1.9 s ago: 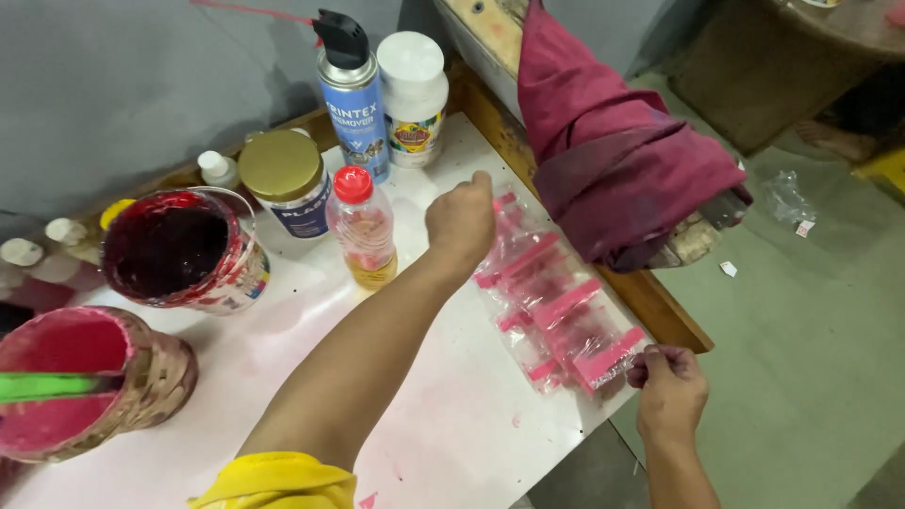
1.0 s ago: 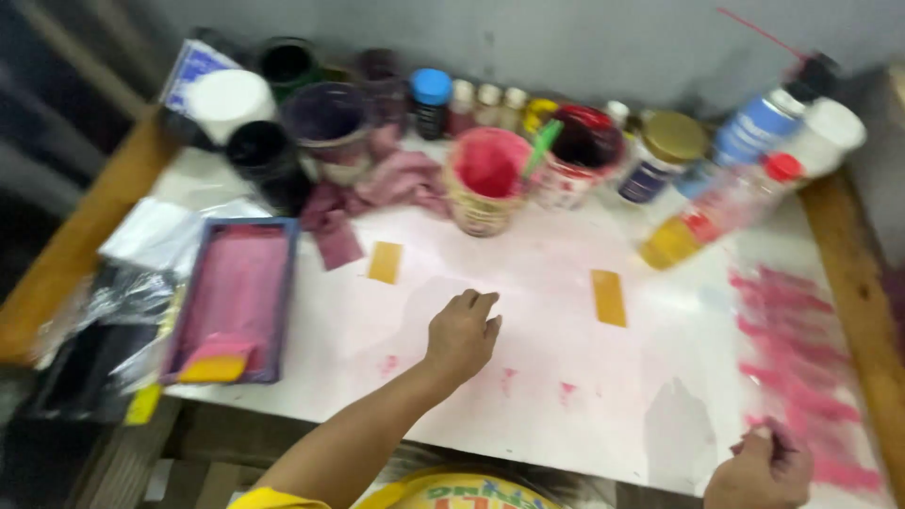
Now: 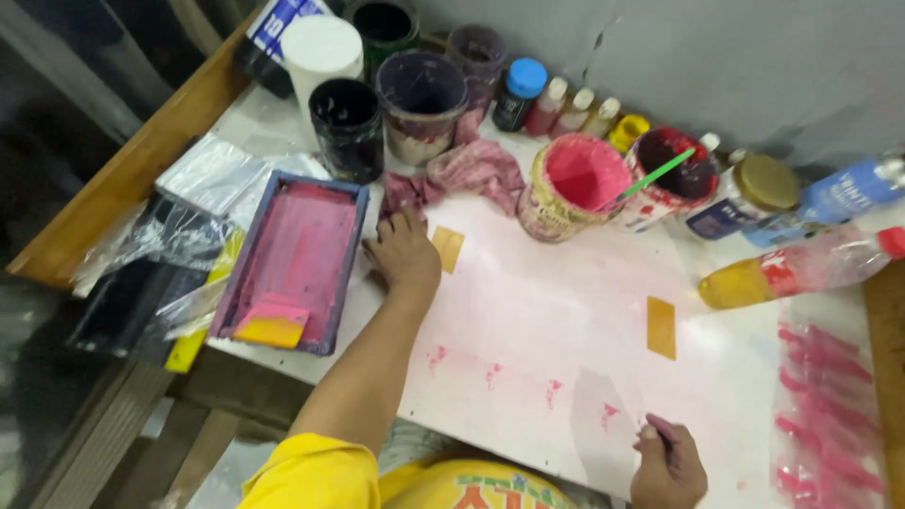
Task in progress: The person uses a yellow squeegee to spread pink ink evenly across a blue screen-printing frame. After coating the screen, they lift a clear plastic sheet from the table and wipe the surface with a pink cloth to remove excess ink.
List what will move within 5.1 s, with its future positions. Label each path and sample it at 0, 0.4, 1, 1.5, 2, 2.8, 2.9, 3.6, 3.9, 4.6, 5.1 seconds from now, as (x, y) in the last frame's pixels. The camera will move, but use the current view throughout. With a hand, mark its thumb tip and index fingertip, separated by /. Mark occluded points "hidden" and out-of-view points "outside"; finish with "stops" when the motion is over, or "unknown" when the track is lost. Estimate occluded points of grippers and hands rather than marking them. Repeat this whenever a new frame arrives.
dark pink cloth: (402, 202) (426, 291) (660, 433) (531, 351) (593, 406) (530, 368) (471, 359) (519, 324) (463, 332) (397, 304) (405, 292)
left hand: (416, 232)/(403, 204) (430, 351)/(419, 293) outside/(657, 432) (529, 446)/(522, 343) (581, 434)/(573, 350) (397, 377)/(399, 316) (400, 390)/(394, 315) (427, 381)/(411, 307) (426, 382)/(405, 307) (462, 400)/(435, 323) (444, 389)/(411, 321)
right hand: (652, 428)/(648, 420) (633, 419)/(628, 409) (742, 460)/(730, 446) outside (609, 430)/(616, 402) (514, 393)/(530, 347) (447, 397)/(468, 338) (500, 356)/(514, 306) (441, 368)/(450, 317) (424, 314)/(417, 279) (456, 204)/(462, 173)

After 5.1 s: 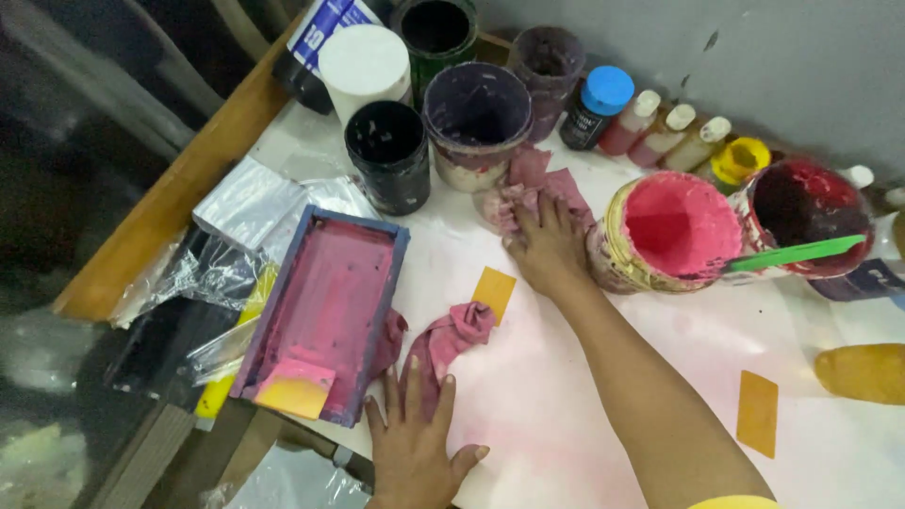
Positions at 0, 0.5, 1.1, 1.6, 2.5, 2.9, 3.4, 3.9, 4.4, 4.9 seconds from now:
dark pink cloth: (444, 344) (436, 328) (453, 294) (458, 290) (458, 290) (432, 257) (428, 241) stops
light pink stained cloth: (534, 201) (557, 291) (659, 450) outside (609, 450) (557, 347) (531, 205) (533, 217) stops
left hand: (482, 452)/(450, 376) (493, 412)/(452, 354) (496, 371)/(452, 323) (482, 417)/(461, 358) (459, 441)/(456, 370) (496, 307)/(466, 271) (523, 354)/(504, 309) (522, 352)/(487, 302) (466, 431)/(464, 400) (204, 240)/(201, 228)
right hand: (509, 239)/(518, 201) (517, 344)/(541, 299) outside/(639, 467) outside outside/(586, 480) (534, 409)/(536, 366) (495, 236)/(501, 200) (575, 364)/(573, 357) (651, 467)/(654, 447) (596, 425)/(593, 407)

